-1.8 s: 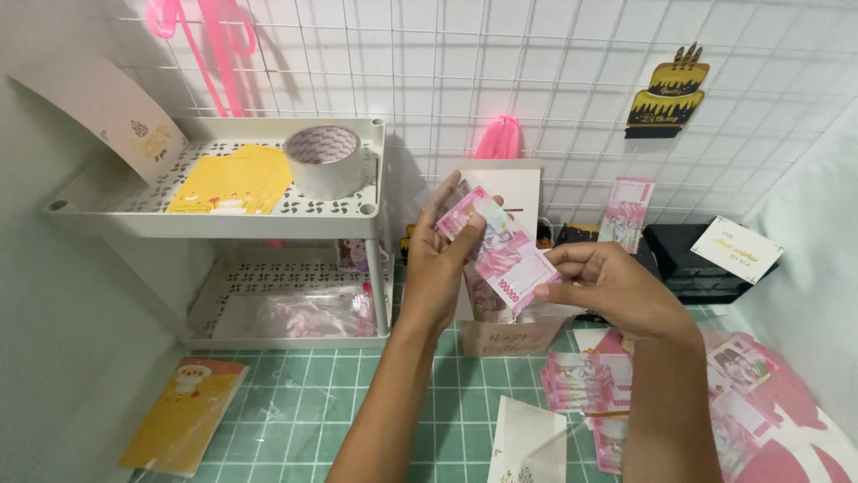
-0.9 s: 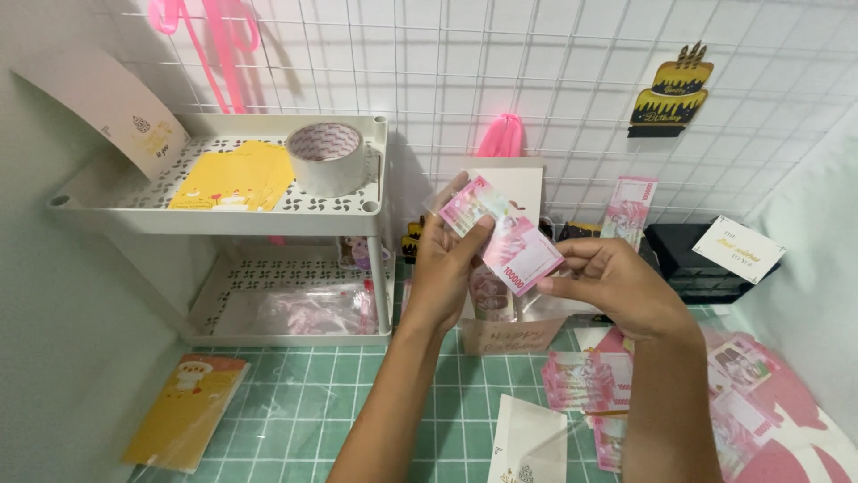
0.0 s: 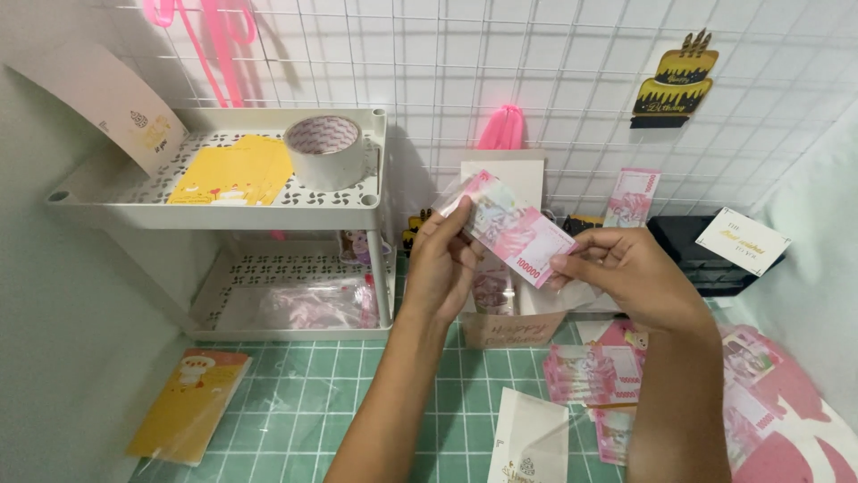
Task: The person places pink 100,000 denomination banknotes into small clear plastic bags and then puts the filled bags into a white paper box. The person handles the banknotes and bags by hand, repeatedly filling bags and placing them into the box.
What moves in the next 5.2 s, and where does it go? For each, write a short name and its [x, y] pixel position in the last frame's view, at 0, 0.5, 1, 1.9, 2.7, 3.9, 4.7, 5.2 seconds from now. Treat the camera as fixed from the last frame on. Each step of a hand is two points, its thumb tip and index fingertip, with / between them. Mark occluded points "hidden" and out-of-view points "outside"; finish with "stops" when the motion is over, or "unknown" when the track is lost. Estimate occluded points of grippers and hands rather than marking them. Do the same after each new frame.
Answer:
pink 100,000 banknote: [515, 229] [516, 226] [511, 240] [505, 239] [497, 237] [498, 228] [512, 241] [510, 241]
strip of clear plastic bags: [496, 220] [501, 218] [498, 229] [494, 230] [491, 231] [494, 222] [509, 236] [507, 238]
left hand: [461, 205]/[472, 198] [463, 205]/[469, 193] [482, 208]/[479, 203] [487, 212]/[476, 187] [487, 212]/[476, 195] [501, 211]/[490, 194] [480, 188]/[495, 201] [474, 194]/[491, 203]
right hand: [559, 267]/[553, 263] [563, 258]/[555, 252] [548, 270]/[542, 219] [545, 266]/[539, 212] [535, 295]/[529, 210] [529, 289]/[526, 203] [551, 300]/[535, 259] [556, 303]/[539, 271]

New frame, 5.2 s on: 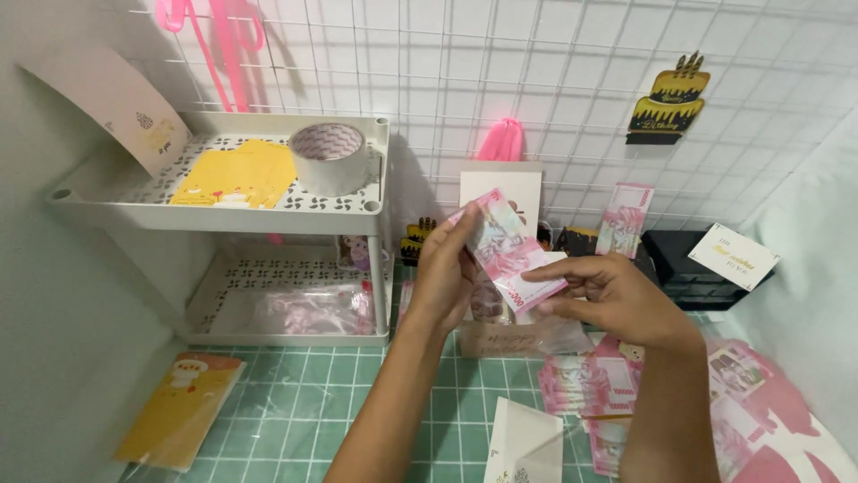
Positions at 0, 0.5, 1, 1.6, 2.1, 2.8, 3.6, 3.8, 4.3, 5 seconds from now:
pink 100,000 banknote: [508, 251] [506, 251] [508, 245] [531, 252] [540, 276] [545, 294] [557, 264] [553, 259] [551, 246] hidden
strip of clear plastic bags: [505, 248] [504, 251] [508, 250] [532, 287] [553, 301] [545, 299] [562, 295] [555, 301] [549, 293] [548, 299]
left hand: [474, 203]/[490, 213] [502, 238]/[492, 220] [517, 270]/[501, 220] [519, 239]/[515, 262] [560, 297]/[559, 287] [529, 264]/[539, 254] [535, 328]/[568, 271] [527, 327]/[558, 284] [521, 348]/[558, 317] [534, 332]/[562, 253]
right hand: [552, 313]/[535, 281] [551, 314]/[538, 287] [549, 306]/[533, 278] [572, 304]/[554, 249] [562, 267]/[563, 230] [555, 241]/[559, 232] [575, 227]/[576, 215] [588, 219]/[594, 205] [592, 221]/[615, 189] [589, 248]/[596, 260]

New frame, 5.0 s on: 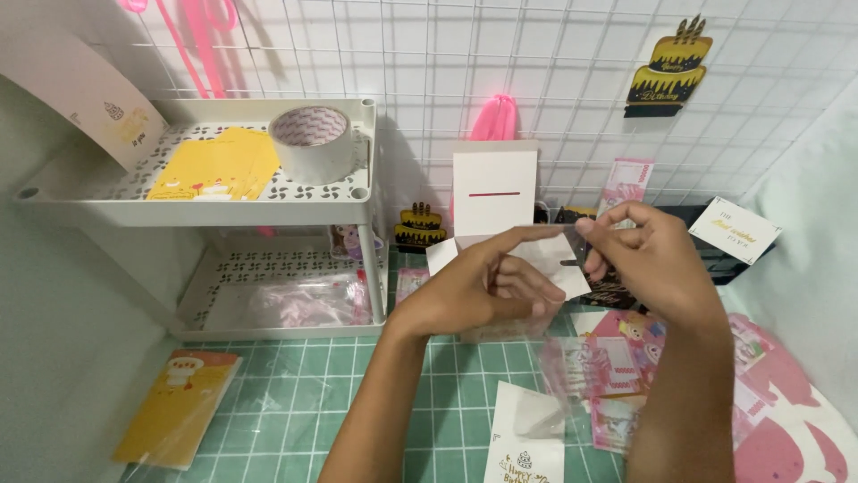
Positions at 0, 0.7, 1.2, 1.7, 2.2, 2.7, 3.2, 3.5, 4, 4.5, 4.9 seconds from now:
pink 100,000 banknote: [593, 365] [593, 365] [593, 365] [593, 365] [593, 365] [600, 364] [609, 348] [637, 348] [621, 286] [572, 293] [568, 278]
strip of clear plastic bags: [544, 282] [540, 281] [545, 283] [535, 283] [550, 284] [544, 284] [536, 285] [537, 278] [527, 258] [507, 232] [506, 233]
left hand: [530, 317]/[558, 234] [540, 271]/[536, 200] [539, 281]/[528, 199] [531, 285]/[536, 223] [535, 291]/[546, 206] [530, 276]/[536, 200] [529, 266]/[529, 193] [531, 279]/[524, 184] [529, 271]/[515, 176] [531, 272]/[507, 165] [529, 274]/[497, 161]
right hand: [586, 227]/[594, 239] [570, 307]/[570, 299] [710, 222]/[736, 220] [596, 356]/[590, 337] [593, 375]/[592, 338] [593, 356]/[593, 337] [603, 335]/[599, 328] [641, 324]/[635, 331] [617, 252]/[610, 256] [571, 265]/[596, 268] [575, 248]/[604, 260]

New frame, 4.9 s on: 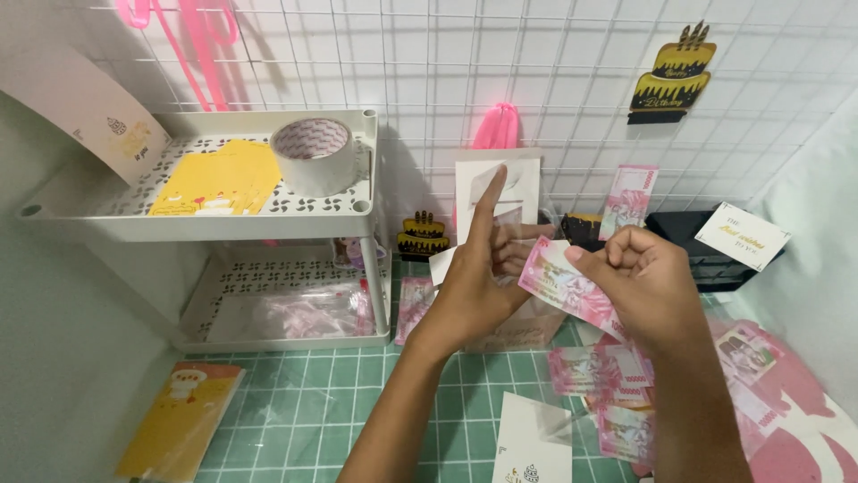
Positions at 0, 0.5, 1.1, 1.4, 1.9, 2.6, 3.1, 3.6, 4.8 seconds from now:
pink 100,000 banknote: [576, 287] [566, 271] [566, 284] [570, 279] [565, 284] [563, 276] [557, 281] [555, 275] [546, 267]
left hand: [536, 282]/[502, 169] [547, 277]/[494, 170] [540, 284]/[502, 172] [547, 286]/[507, 172] [544, 287]/[505, 177] [541, 304]/[514, 177] [524, 245]/[496, 170] [532, 248]/[499, 172] [523, 237]/[492, 175]
right hand: [582, 255]/[612, 267] [580, 242]/[615, 274] [557, 261]/[600, 267] [565, 256]/[613, 264] [559, 260]/[602, 265] [557, 247]/[596, 259] [551, 246]/[591, 256] [563, 264]/[604, 253] [564, 273]/[601, 259]

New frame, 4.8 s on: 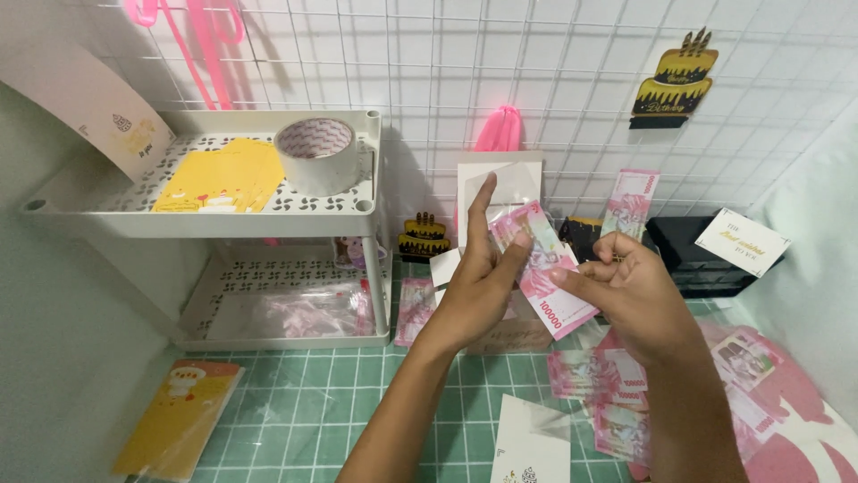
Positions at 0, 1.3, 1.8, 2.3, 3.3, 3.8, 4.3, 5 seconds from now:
pink 100,000 banknote: [544, 270] [538, 247] [539, 243] [538, 273] [547, 270] [540, 271] [547, 278] [548, 278]
strip of clear plastic bags: [516, 231] [526, 231] [529, 229] [518, 249] [484, 227] [484, 228] [489, 227] [490, 225]
left hand: [522, 240]/[493, 178] [533, 251]/[514, 198] [533, 246]/[517, 194] [489, 213]/[515, 252] [521, 264]/[469, 168] [526, 272]/[478, 169] [536, 280]/[490, 167] [537, 277]/[500, 192]
right hand: [563, 277]/[599, 263] [584, 278]/[608, 262] [577, 274]/[577, 247] [565, 287]/[555, 278] [595, 295]/[602, 260] [584, 301]/[569, 260] [583, 303]/[564, 278] [581, 300]/[565, 291]

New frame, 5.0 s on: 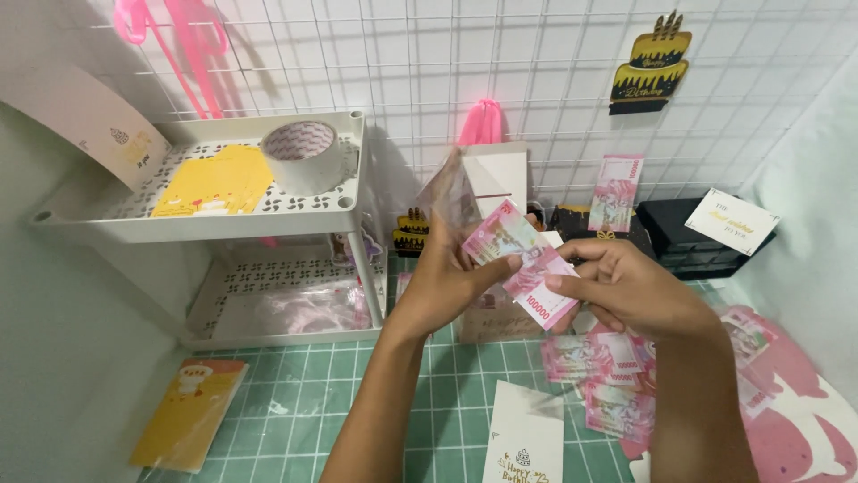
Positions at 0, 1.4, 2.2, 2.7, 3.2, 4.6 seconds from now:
pink 100,000 banknote: [526, 264] [520, 250] [509, 240] [503, 238] [494, 231] [490, 231]
left hand: [512, 263]/[476, 182] [540, 261]/[478, 188] [526, 270]/[489, 206] [524, 273]/[490, 195] [517, 266]/[473, 185] [498, 249]/[455, 171]
right hand: [559, 284]/[546, 277] [548, 281]/[548, 233] [558, 276]/[558, 231] [554, 293]/[541, 265] [554, 282]/[541, 256] [551, 281]/[539, 225]

